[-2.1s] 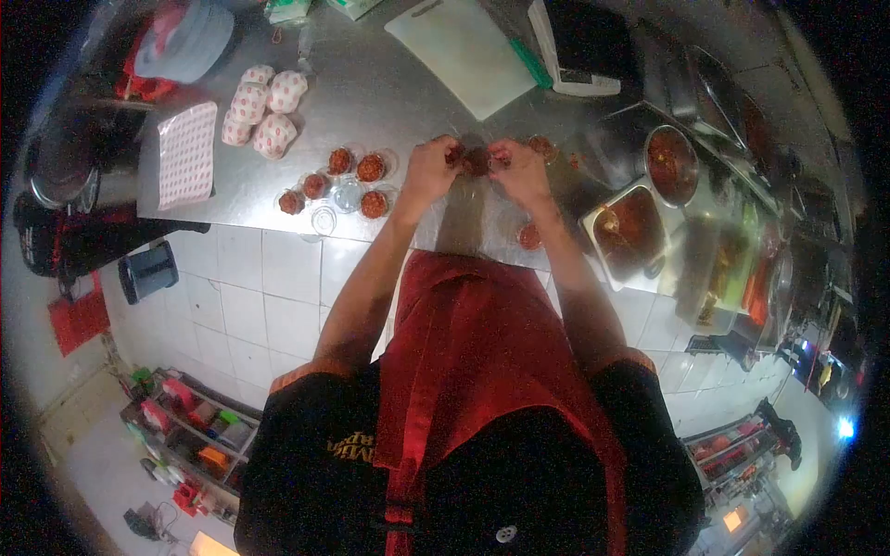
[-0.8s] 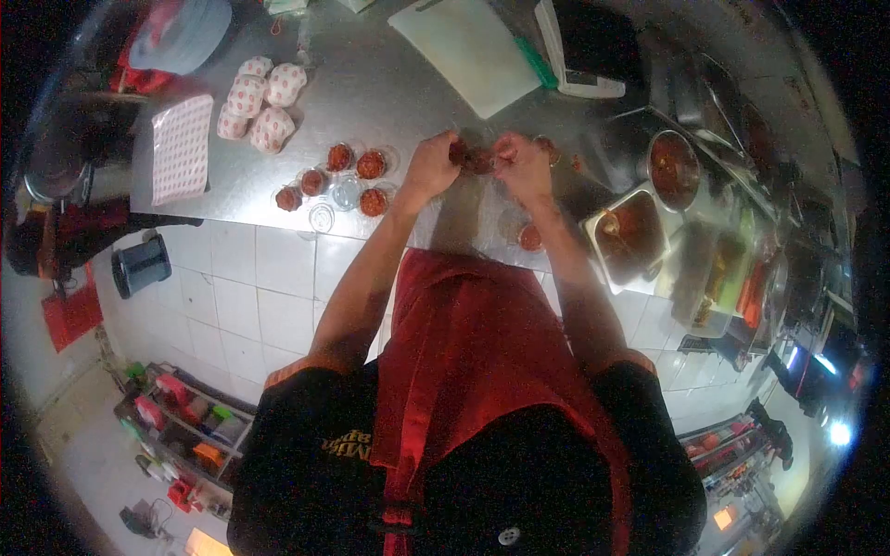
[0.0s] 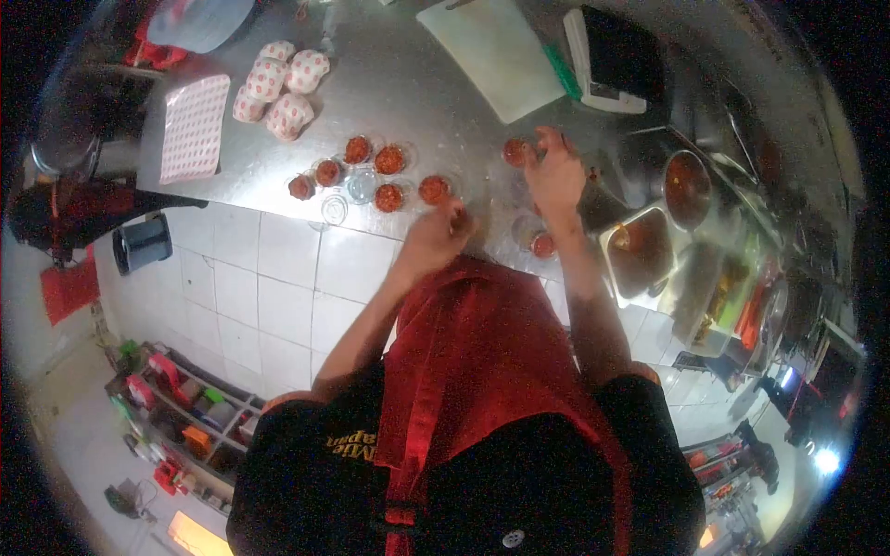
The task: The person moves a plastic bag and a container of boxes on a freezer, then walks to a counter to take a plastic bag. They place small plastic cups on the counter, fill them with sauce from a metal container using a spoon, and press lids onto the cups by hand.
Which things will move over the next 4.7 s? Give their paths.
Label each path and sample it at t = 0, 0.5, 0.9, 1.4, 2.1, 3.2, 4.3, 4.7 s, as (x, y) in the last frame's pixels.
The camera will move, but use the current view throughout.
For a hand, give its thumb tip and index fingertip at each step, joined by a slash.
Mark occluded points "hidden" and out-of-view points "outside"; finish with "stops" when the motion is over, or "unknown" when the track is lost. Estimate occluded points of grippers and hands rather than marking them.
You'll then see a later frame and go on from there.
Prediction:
small plastic sauce cup: (517, 152) (516, 152) (516, 152) (516, 152) (516, 152) (519, 170) hidden hidden
small plastic sauce cup: (542, 245) hidden hidden hidden (545, 244) (561, 148) (543, 155) (535, 158)
small plastic sauce cup: hidden (544, 204) (544, 204) (544, 204) (544, 204) (556, 154) hidden hidden
small plastic sauce cup: (434, 190) (434, 188) (445, 190) (454, 190) (461, 198) (515, 164) hidden hidden
clear plastic lid: hidden (454, 228) (445, 188) (454, 189) (461, 197) (515, 162) hidden hidden
left hand: (476, 217)/(462, 206) (467, 232)/(466, 207) (440, 183)/(433, 173) (443, 190)/(434, 179) (460, 195)/(446, 175) (513, 180)/(514, 135) (403, 234)/(393, 225) (368, 217)/(369, 209)
right hand: (524, 147)/(530, 135) (449, 171)/(438, 164) (471, 181)/(465, 173) (466, 183)/(472, 179) (535, 242)/(559, 221) (548, 161)/(574, 125) (458, 181)/(470, 146) (404, 193)/(403, 180)

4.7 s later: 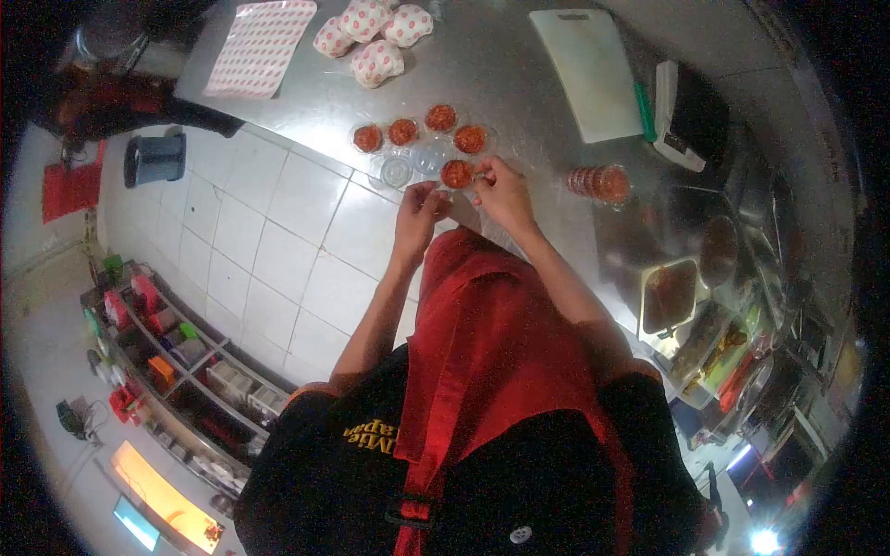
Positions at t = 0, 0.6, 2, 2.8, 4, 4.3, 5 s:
small plastic sauce cup: (458, 174) (503, 195) (512, 203) (510, 195) (537, 123) stops
small plastic sauce cup: (470, 139) (470, 139) (470, 139) (470, 139) (504, 202) stops
clear plastic lid: (438, 203) (472, 192) (508, 201) (511, 193) (540, 123) stops
left hand: (436, 188)/(435, 180) (446, 207)/(452, 196) (500, 198)/(495, 195) (501, 192)/(496, 178) (493, 201)/(491, 186) (494, 195)/(487, 185) (492, 181)/(487, 184)
right hand: (477, 177)/(479, 164) (517, 197)/(518, 180) (527, 204)/(526, 193) (523, 200)/(528, 190) (502, 216)/(502, 181) (517, 201)/(521, 188) (516, 198)/(519, 193)

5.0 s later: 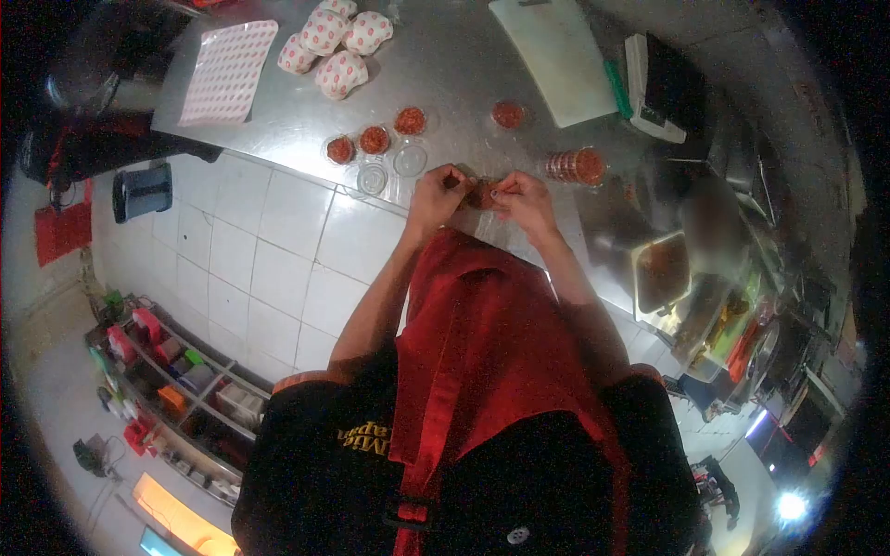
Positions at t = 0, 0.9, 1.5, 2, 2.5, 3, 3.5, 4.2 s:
small plastic sauce cup: (483, 193) (511, 109) stops
small plastic sauce cup: (410, 122) (410, 122) (461, 187) (472, 184) (472, 185) (476, 147) stops
small plastic sauce cup: (374, 140) (374, 140) (374, 140) (374, 140) (374, 140) (374, 140) (438, 185) (443, 189)
clear plastic lid: (409, 160) (409, 160) (434, 205) (469, 182) (472, 183) (476, 145) stops
left hand: (467, 178)/(463, 182) (404, 166)/(419, 169) (441, 197)/(433, 182) (462, 189)/(453, 176) (462, 175)/(455, 182) (387, 208)/(389, 211) (396, 222)/(388, 199) (430, 192)/(426, 181)
right hand: (495, 192)/(497, 186) (480, 143)/(492, 130) (466, 196)/(450, 163) (485, 184)/(486, 170) (485, 183)/(490, 177) (408, 167)/(391, 137) (433, 193)/(423, 167) (454, 187)/(458, 180)

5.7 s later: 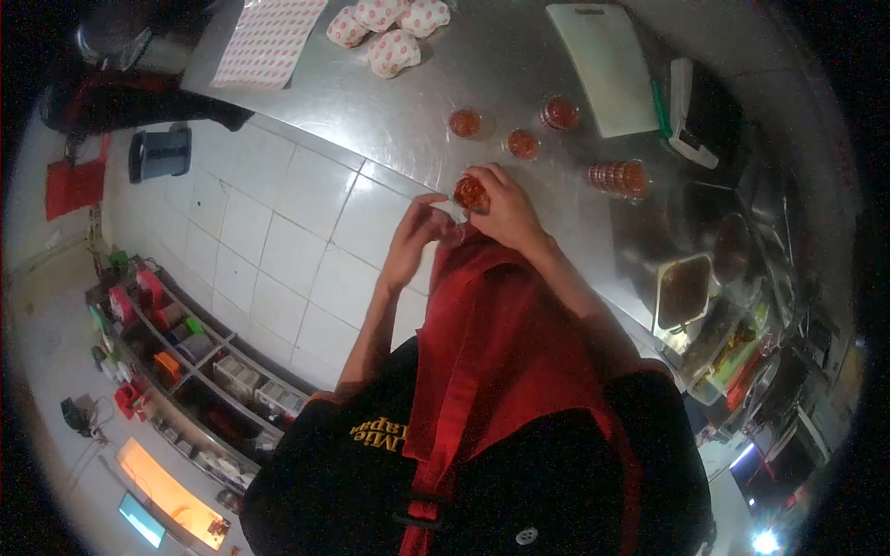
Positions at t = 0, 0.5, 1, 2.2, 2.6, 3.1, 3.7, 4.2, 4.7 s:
small plastic sauce cup: (471, 193) (549, 225) (566, 228) (588, 251) (634, 255) (657, 264) (597, 254) (557, 234) (532, 208)
clear plastic lid: (451, 231) hidden hidden hidden hidden hidden (587, 310) (534, 268) (534, 208)
metal spoon: hidden (697, 296) (693, 303) (652, 284) (687, 286) (688, 290) (657, 283) stops
rectangular metal sauce container: (683, 292) (683, 292) (678, 288) (659, 286) stops
left hand: (439, 217)/(445, 198) (548, 203)/(564, 197) (584, 215)/(593, 211) (604, 256)/(612, 243) (658, 268)/(656, 243) (673, 269)/(676, 252) (607, 256)/(618, 242) (536, 247)/(535, 222) (529, 201)/(526, 193)
right hand: (473, 205)/(471, 166) (604, 255)/(620, 224) (699, 304)/(697, 303) (673, 293)/(671, 289) (707, 318)/(708, 306) (712, 329)/(718, 318) (680, 298)/(688, 280) (561, 256)/(572, 215) (543, 223)/(553, 197)

